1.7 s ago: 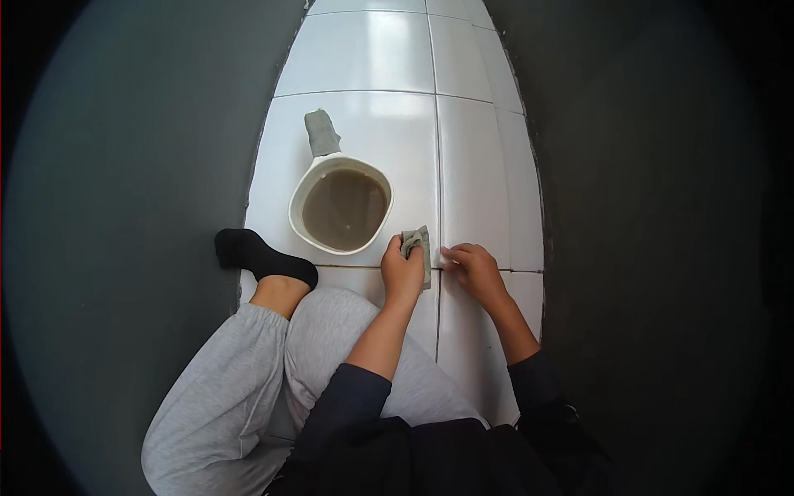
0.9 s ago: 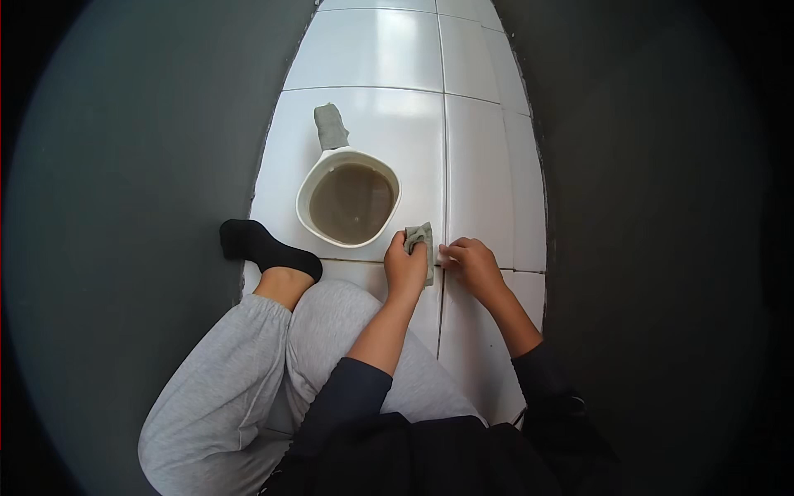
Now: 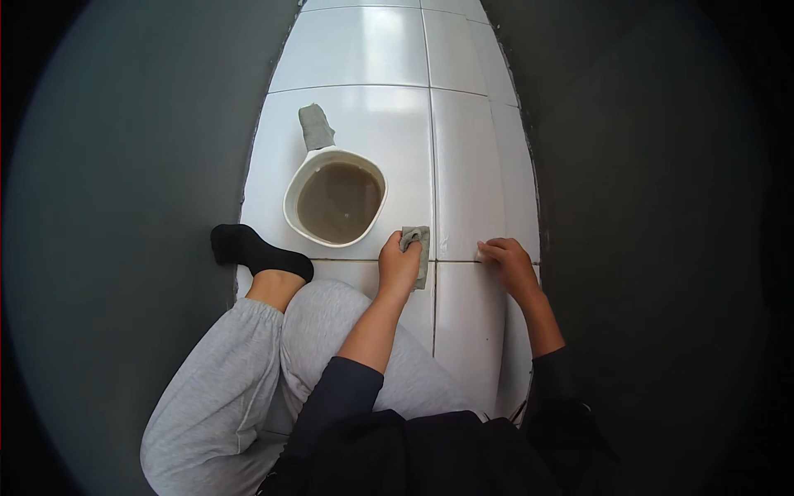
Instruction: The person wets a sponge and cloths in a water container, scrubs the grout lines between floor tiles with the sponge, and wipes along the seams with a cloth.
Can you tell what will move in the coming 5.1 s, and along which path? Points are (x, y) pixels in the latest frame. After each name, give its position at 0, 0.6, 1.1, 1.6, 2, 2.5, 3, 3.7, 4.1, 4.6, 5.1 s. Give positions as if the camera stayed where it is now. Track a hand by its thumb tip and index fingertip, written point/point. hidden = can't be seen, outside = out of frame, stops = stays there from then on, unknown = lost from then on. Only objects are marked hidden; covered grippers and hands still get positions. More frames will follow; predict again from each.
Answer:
folded gray-green cloth: (418, 253) (434, 261) (441, 269) (436, 268) (437, 267) (426, 263) (423, 263) (424, 256) (418, 254) stops
small white sponge: (480, 254) (497, 252) (477, 255) (465, 249) (461, 253) (455, 252) (451, 251) (515, 255) (479, 259) (458, 257) (468, 258)
left hand: (415, 242)/(416, 235) (433, 250)/(437, 245) (441, 258)/(446, 254) (436, 256)/(441, 253) (437, 254)/(442, 252) (424, 248)/(430, 244) (423, 248)/(428, 245) (420, 242)/(424, 236) unknown
right hand: (488, 256)/(480, 245) (505, 255)/(500, 248) (488, 259)/(477, 248) (476, 253)/(465, 242) (471, 259)/(461, 246) (468, 258)/(456, 245) (463, 254)/(452, 245) (519, 261)/(511, 245) (490, 266)/(480, 252) (469, 263)/(459, 249) (479, 264)/(469, 251)

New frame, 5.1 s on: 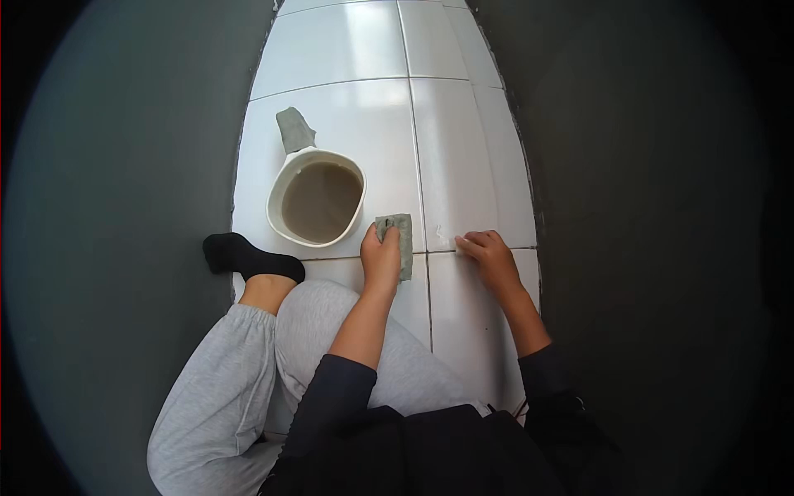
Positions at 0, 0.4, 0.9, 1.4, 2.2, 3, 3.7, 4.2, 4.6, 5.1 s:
folded gray-green cloth: (399, 244) (399, 245) (404, 245) (413, 249) (394, 241) (386, 243) (397, 252) (386, 278) (348, 259) (333, 254)
small white sponge: (459, 247) (423, 250) (439, 246) (434, 242) (486, 242) (416, 253) (484, 243) (440, 263) (438, 264) (433, 265)
left hand: (394, 228)/(397, 226) (395, 230)/(399, 227) (400, 230)/(404, 228) (408, 233)/(413, 232) (385, 229)/(390, 226) (378, 231)/(381, 228) (389, 233)/(394, 231) (348, 231)/(372, 241) (314, 221)/(334, 229) (313, 221)/(327, 230)
right hand: (470, 253)/(459, 240) (435, 255)/(421, 243) (449, 253)/(438, 239) (449, 245)/(437, 233) (494, 249)/(483, 234) (432, 258)/(417, 246) (494, 248)/(483, 235) (447, 275)/(441, 257) (442, 277)/(433, 258) (431, 276)/(425, 258)

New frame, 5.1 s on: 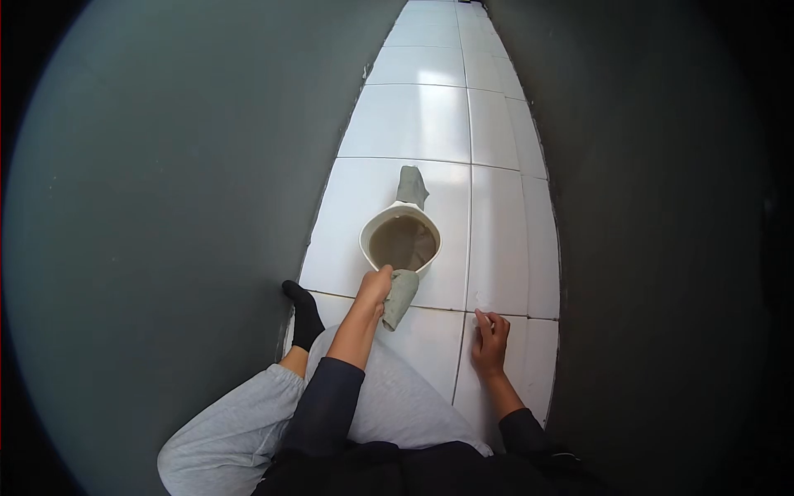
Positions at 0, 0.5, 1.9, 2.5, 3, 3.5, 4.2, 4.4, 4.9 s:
white plastic water dipper: (401, 241) (430, 243) (438, 245) stops
folded gray-green cloth: (399, 298) (427, 301) (438, 345) (417, 329) (387, 300) stops
small white sponge: (481, 320) (476, 319) (417, 241) (464, 308) (421, 300) (434, 301) stops
left hand: (389, 266)/(397, 277) (415, 268)/(421, 282) (440, 341)/(435, 322) (414, 323)/(399, 299) (387, 298)/(371, 278) stops
right hand: (478, 330)/(477, 312) (473, 328)/(470, 309) (421, 254)/(413, 229) (464, 307)/(468, 298) (429, 309)/(421, 299) (441, 310)/(432, 300) (443, 309)/(435, 301) stops

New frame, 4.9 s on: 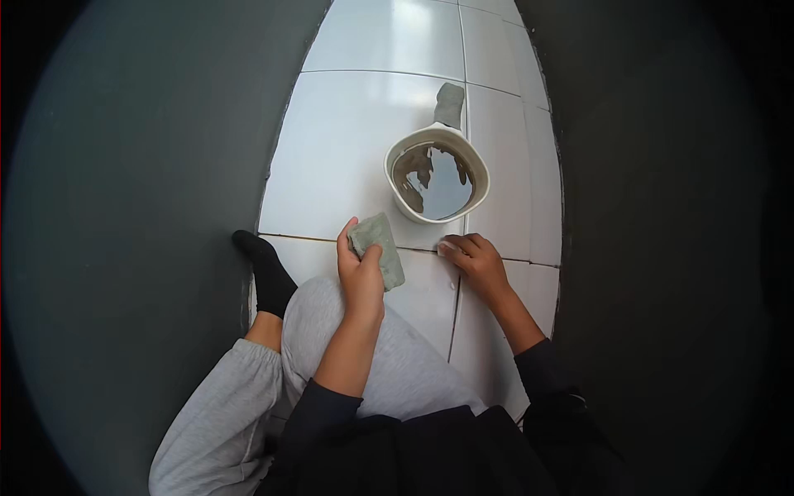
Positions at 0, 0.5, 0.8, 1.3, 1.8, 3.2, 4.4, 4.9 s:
small white sponge: (443, 248) (455, 248) (413, 246) (404, 243) (402, 245) (448, 249) (413, 248) (406, 247)
right hand: (453, 256)/(444, 247) (464, 255)/(456, 246) (428, 258)/(416, 244) (417, 257)/(405, 243) (422, 257)/(410, 242) (460, 259)/(450, 247) (428, 257)/(418, 246) (423, 258)/(411, 246)

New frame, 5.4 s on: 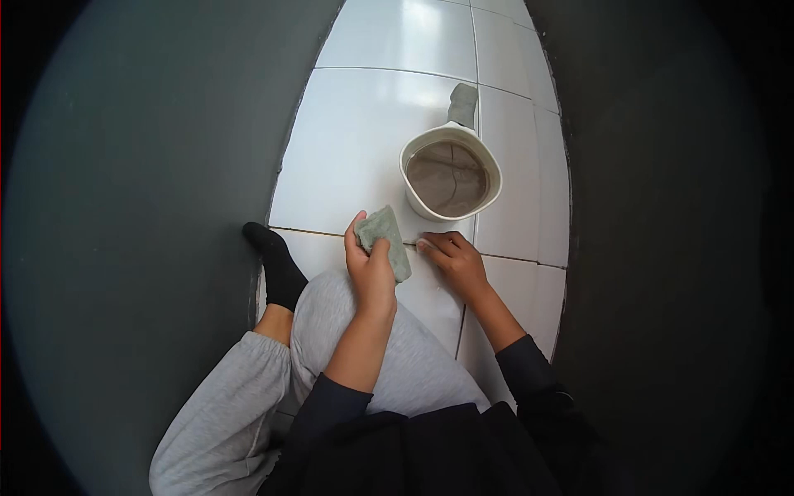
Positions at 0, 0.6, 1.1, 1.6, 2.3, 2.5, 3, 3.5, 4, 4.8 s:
folded gray-green cloth: (384, 245) (384, 249) (387, 285) (405, 306) (395, 307) (403, 304) (401, 305) (396, 307) (396, 308) (405, 305)
small white sponge: (421, 246) (436, 247) (468, 251) (389, 238) (386, 238) (425, 241) (432, 243) (420, 242) (404, 240) (426, 242)
right hand: (435, 255)/(426, 244) (444, 256)/(436, 247) (476, 260)/(467, 251) (405, 252)/(390, 238) (404, 252)/(387, 238) (438, 256)/(421, 242) (444, 257)/(427, 243) (437, 256)/(419, 241) (421, 255)/(404, 239) (443, 258)/(428, 242)

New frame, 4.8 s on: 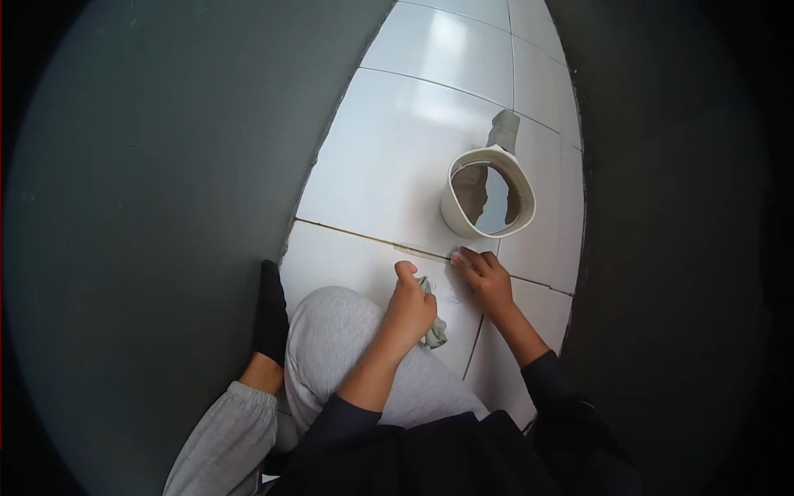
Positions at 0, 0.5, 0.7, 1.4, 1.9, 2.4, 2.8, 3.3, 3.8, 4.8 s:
folded gray-green cloth: (434, 317) (434, 317) (432, 318) (430, 321) (413, 295) (395, 286) (387, 284) (388, 282) (389, 282) (382, 278)
small white sponge: (457, 258) (483, 265) (423, 248) (418, 246) (416, 247) (428, 251) (359, 233) (359, 233) (390, 240) (418, 249)
left hand: (425, 297)/(411, 273) (422, 293)/(409, 269) (419, 293)/(406, 270) (416, 292)/(403, 270) (411, 292)/(383, 268) (397, 290)/(365, 265) (388, 291)/(355, 265) (390, 291)/(358, 261) (391, 290)/(361, 260) (383, 287)/(351, 258)
right hand: (470, 274)/(459, 258) (492, 278)/(482, 263) (437, 266)/(425, 248) (433, 264)/(419, 248) (432, 261)/(415, 248) (442, 263)/(425, 251) (378, 247)/(362, 235) (379, 244)/(362, 231) (408, 254)/(390, 240) (435, 262)/(419, 249)

